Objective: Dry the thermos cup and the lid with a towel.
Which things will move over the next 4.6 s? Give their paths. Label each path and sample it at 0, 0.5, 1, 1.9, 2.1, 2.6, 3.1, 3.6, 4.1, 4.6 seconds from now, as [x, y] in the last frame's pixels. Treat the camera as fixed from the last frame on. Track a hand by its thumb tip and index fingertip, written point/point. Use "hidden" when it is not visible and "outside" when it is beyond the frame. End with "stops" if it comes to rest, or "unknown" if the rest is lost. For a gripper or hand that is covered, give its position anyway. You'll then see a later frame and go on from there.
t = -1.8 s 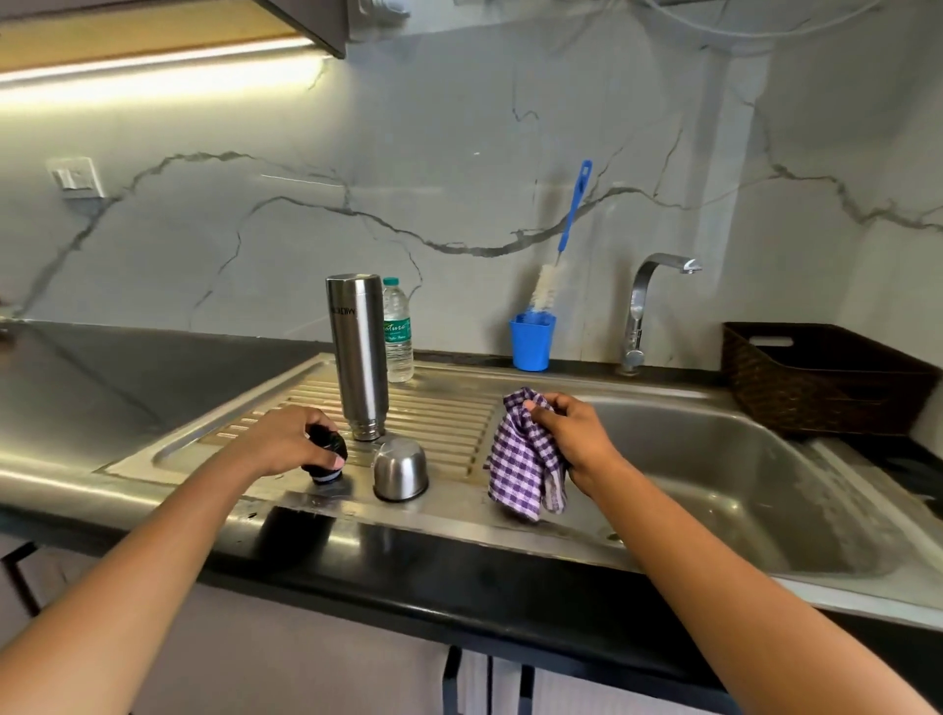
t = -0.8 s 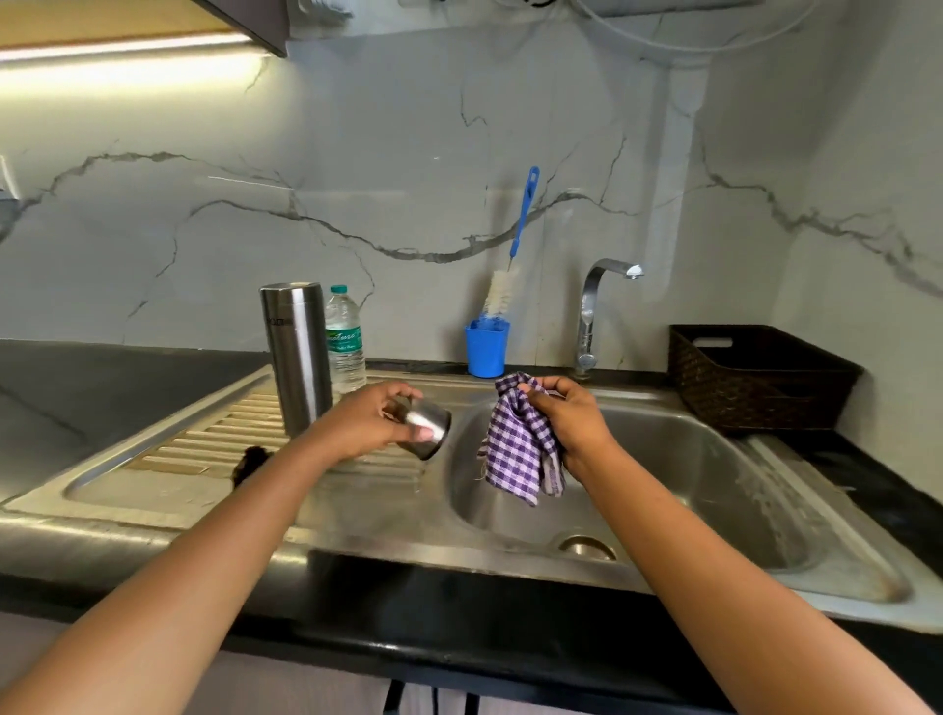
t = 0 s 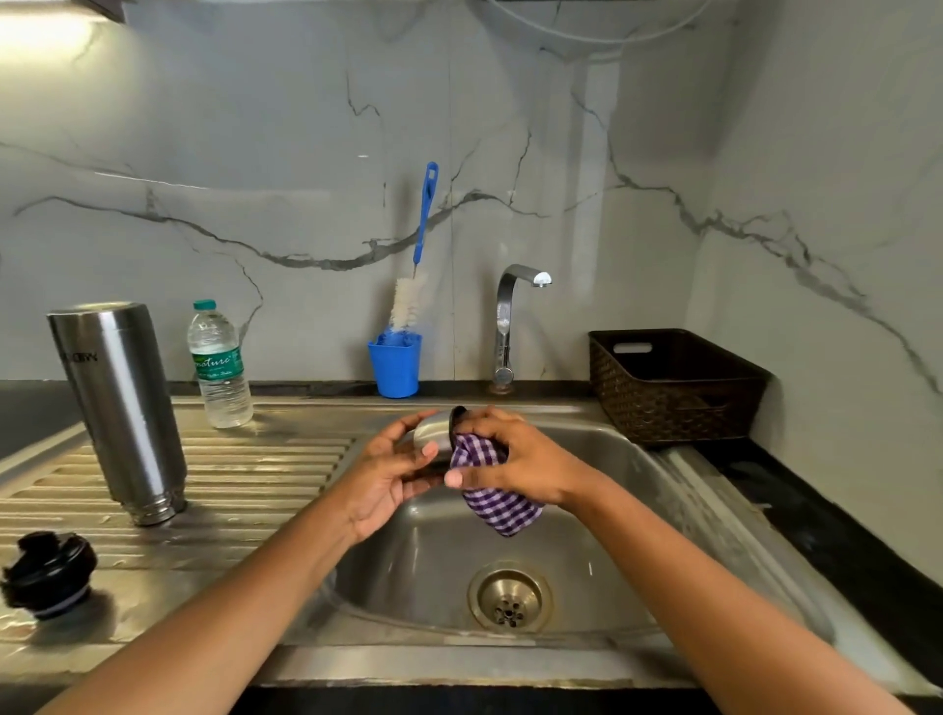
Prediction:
purple checkered towel: [495, 494] [479, 468] [459, 456] [473, 448] [466, 454] [460, 455] [457, 431] [463, 448] [461, 441] [465, 436]
small steel thermos cup: [438, 436] [433, 432] [430, 434] [441, 425] [438, 429] [436, 432] [425, 450] [421, 465] [425, 458] [430, 450]
left hand: [443, 457]/[443, 417] [436, 463]/[439, 405] [433, 469]/[434, 401] [438, 439]/[448, 415] [433, 450]/[444, 398] [425, 430]/[443, 401] [419, 410]/[454, 437] [433, 418]/[450, 474] [434, 421]/[453, 449] [428, 421]/[451, 454]
right hand: [446, 476]/[441, 432] [459, 451]/[454, 412] [467, 468]/[442, 424] [470, 469]/[453, 419] [465, 466]/[445, 422] [466, 469]/[443, 427] [458, 459]/[430, 444] [463, 474]/[428, 465] [464, 470]/[428, 457] [467, 463]/[433, 451]

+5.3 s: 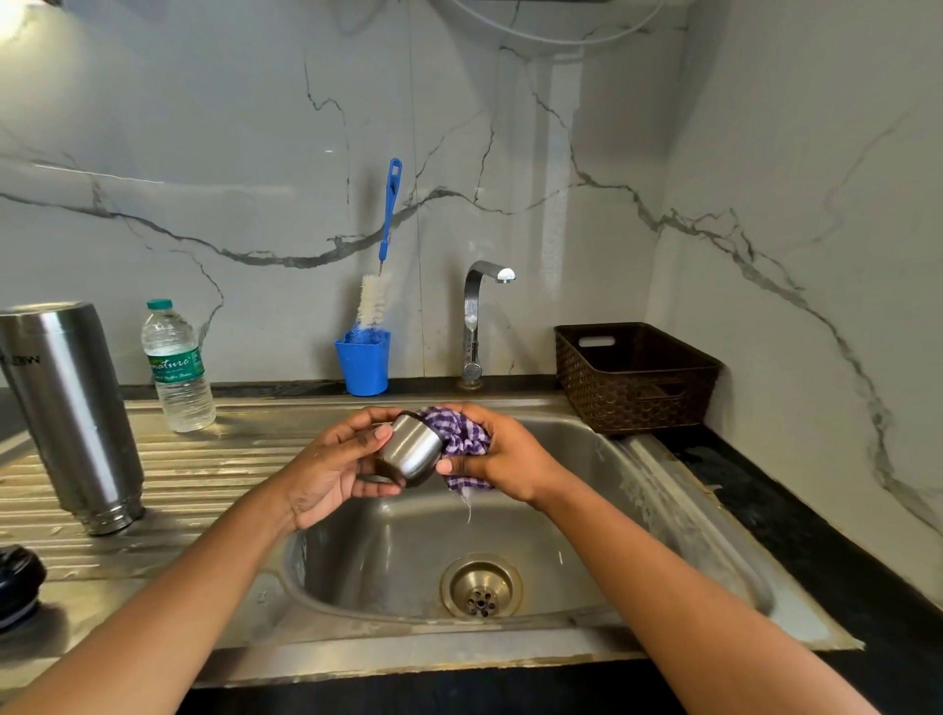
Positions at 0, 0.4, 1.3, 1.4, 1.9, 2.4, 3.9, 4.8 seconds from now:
purple checkered towel: [461, 442] [477, 406] [446, 438] [431, 426] [449, 435] [444, 434] [445, 429] [453, 472]
small steel thermos cup: [408, 448] [404, 422] [407, 423] [405, 434] [421, 417] [416, 432] [417, 426] [426, 420]
left hand: [393, 443]/[411, 416] [385, 424]/[392, 419] [391, 417]/[401, 411] [394, 423]/[406, 416] [418, 422]/[422, 415] [403, 433]/[420, 424] [404, 427]/[415, 419] [401, 430]/[412, 419]
right hand: [433, 470]/[429, 415] [472, 402]/[492, 378] [410, 453]/[433, 399] [415, 458]/[429, 389] [400, 447]/[439, 389] [408, 467]/[434, 399] [416, 466]/[434, 389] [411, 455]/[435, 410]

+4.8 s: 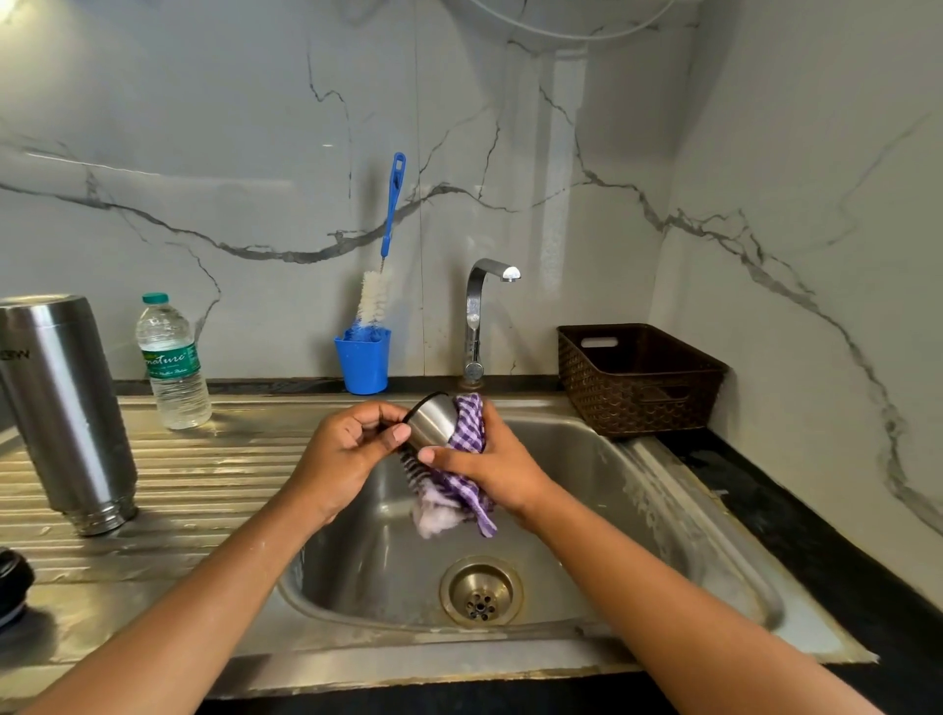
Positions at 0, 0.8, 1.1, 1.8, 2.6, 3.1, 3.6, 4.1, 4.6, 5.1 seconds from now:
purple checkered towel: [457, 475] [453, 443] [451, 431] [467, 492] [491, 483] [475, 409] [453, 461] [461, 510] [478, 486] [376, 529]
small steel thermos cup: [430, 422] [425, 429] [426, 422] [445, 427] [433, 436] [423, 430] [393, 426] [388, 421] [381, 463] [138, 553]
left hand: [404, 431]/[416, 420] [418, 439]/[430, 427] [415, 441]/[427, 429] [433, 461]/[444, 445] [452, 483]/[437, 398] [430, 471]/[419, 409] [414, 454]/[406, 404] [412, 456]/[393, 389] [398, 503]/[398, 423] [135, 612]/[176, 512]
right hand: [415, 458]/[439, 411] [412, 476]/[439, 410] [412, 463]/[440, 380] [456, 406]/[434, 433] [467, 437]/[457, 438] [489, 402]/[471, 368] [463, 443]/[434, 416] [456, 468]/[455, 480] [479, 438]/[467, 441] [381, 479]/[368, 480]

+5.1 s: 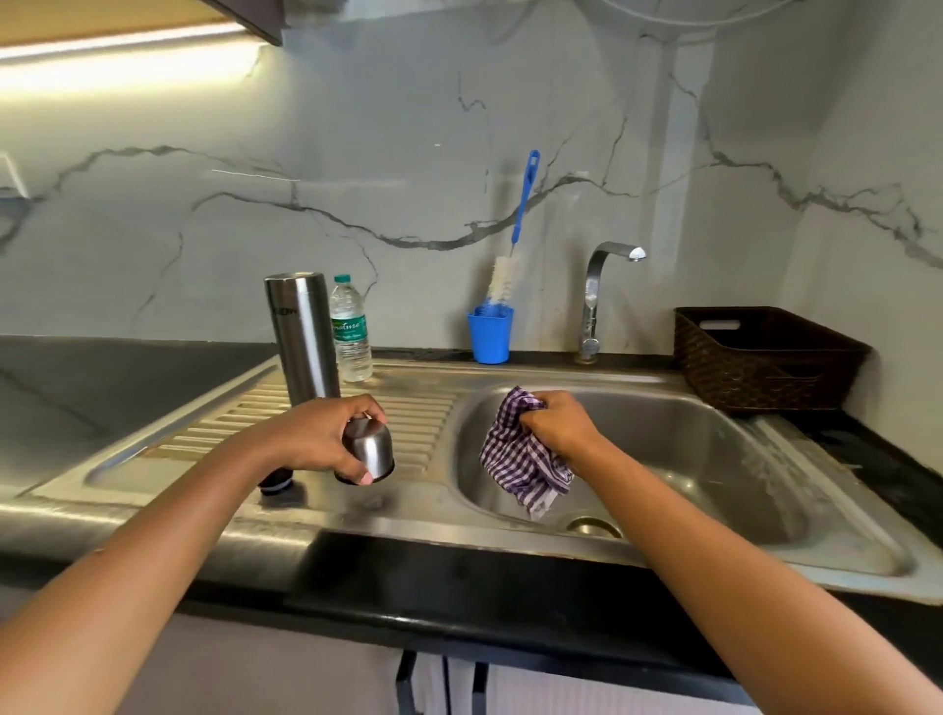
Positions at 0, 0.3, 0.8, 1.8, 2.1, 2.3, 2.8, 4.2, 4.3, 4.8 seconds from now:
purple checkered towel: [522, 457] [509, 455] [498, 444] [671, 429] [653, 419] [641, 392] [634, 385] [666, 387] [679, 381] [692, 378]
small steel thermos cup: [367, 448] [346, 472] stops
steel thermos flask: [305, 346] [305, 346] [305, 346] [540, 348] [528, 369] [526, 365] [541, 364] [582, 366] [597, 360] [606, 373]
left hand: [370, 484]/[386, 425] [349, 503]/[363, 445] [321, 331]/[242, 280] [563, 328]/[522, 301] [516, 347]/[490, 349] [513, 345]/[492, 350] [524, 349]/[521, 353] [591, 362]/[561, 353] [584, 354]/[566, 354] [530, 339]/[531, 366]
right hand: [527, 418]/[515, 420] [512, 420]/[502, 420] [502, 408]/[494, 405] [682, 394]/[668, 387] [672, 390]/[664, 385] [651, 360]/[641, 365] [633, 358]/[639, 332] [669, 349]/[655, 363] [685, 343]/[671, 354] [703, 340]/[700, 332]

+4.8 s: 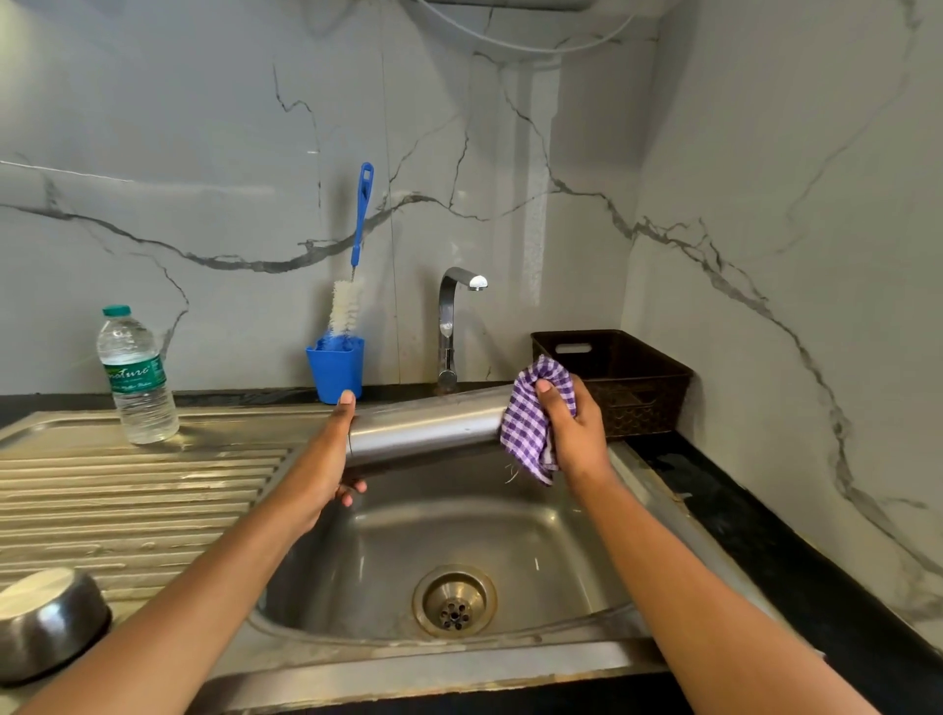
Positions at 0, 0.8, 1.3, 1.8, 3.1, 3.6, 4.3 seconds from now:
purple checkered towel: [532, 422] [498, 406] [500, 411] [490, 461] [510, 404] [475, 419] [488, 451]
steel thermos flask: [442, 422] [424, 429] [433, 430] [441, 444] [448, 413] [441, 424] [433, 430]
left hand: [347, 390]/[360, 417] [351, 395]/[357, 407] [356, 397]/[365, 401] [358, 402]/[369, 397] [360, 387]/[365, 370] [370, 383]/[377, 401] [350, 392]/[358, 378]
right hand: [539, 380]/[537, 370] [423, 426]/[451, 392] [439, 431]/[460, 398] [453, 427]/[470, 409] [490, 462]/[477, 380] [439, 466]/[437, 394] [452, 439]/[450, 393]

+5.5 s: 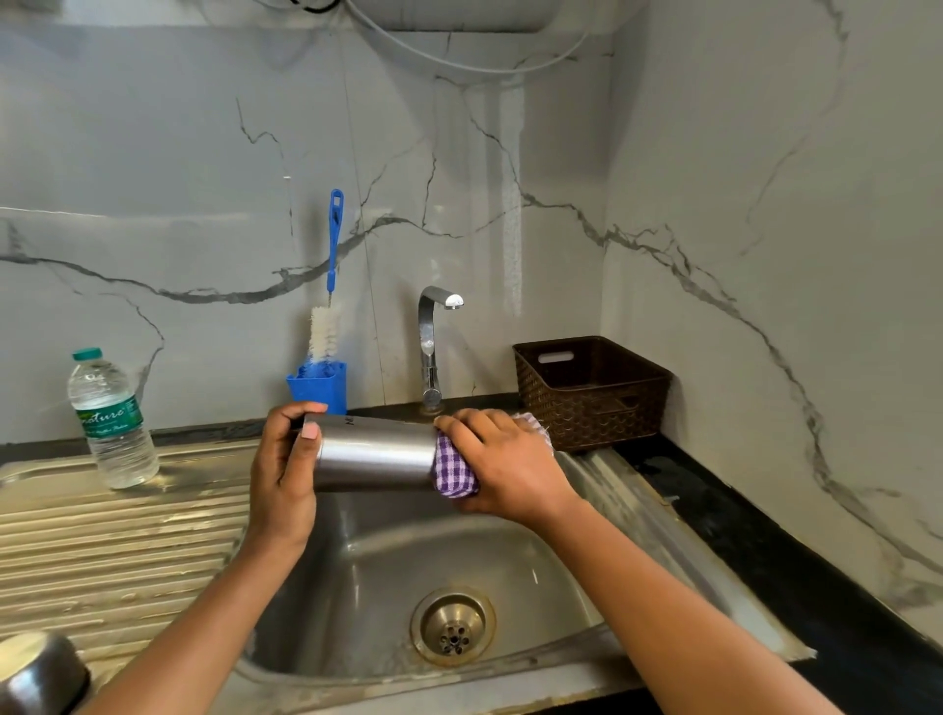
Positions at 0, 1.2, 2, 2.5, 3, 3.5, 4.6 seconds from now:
purple checkered towel: [464, 457] [450, 483] [500, 465] [503, 478] [475, 517] [523, 503] [492, 436]
steel thermos flask: [410, 453] [405, 470] [397, 449] [407, 448] [377, 412] [322, 403] [418, 454]
left hand: [317, 423]/[328, 406] [317, 434]/[335, 415] [280, 422]/[303, 425] [299, 395]/[312, 418] [404, 474]/[396, 437] [364, 448]/[346, 403] [408, 513]/[378, 436]
right hand: [456, 509]/[443, 421] [416, 527]/[411, 420] [489, 403]/[490, 439] [499, 425]/[493, 448] [456, 457]/[432, 479] [496, 451]/[499, 477] [443, 441]/[460, 398]

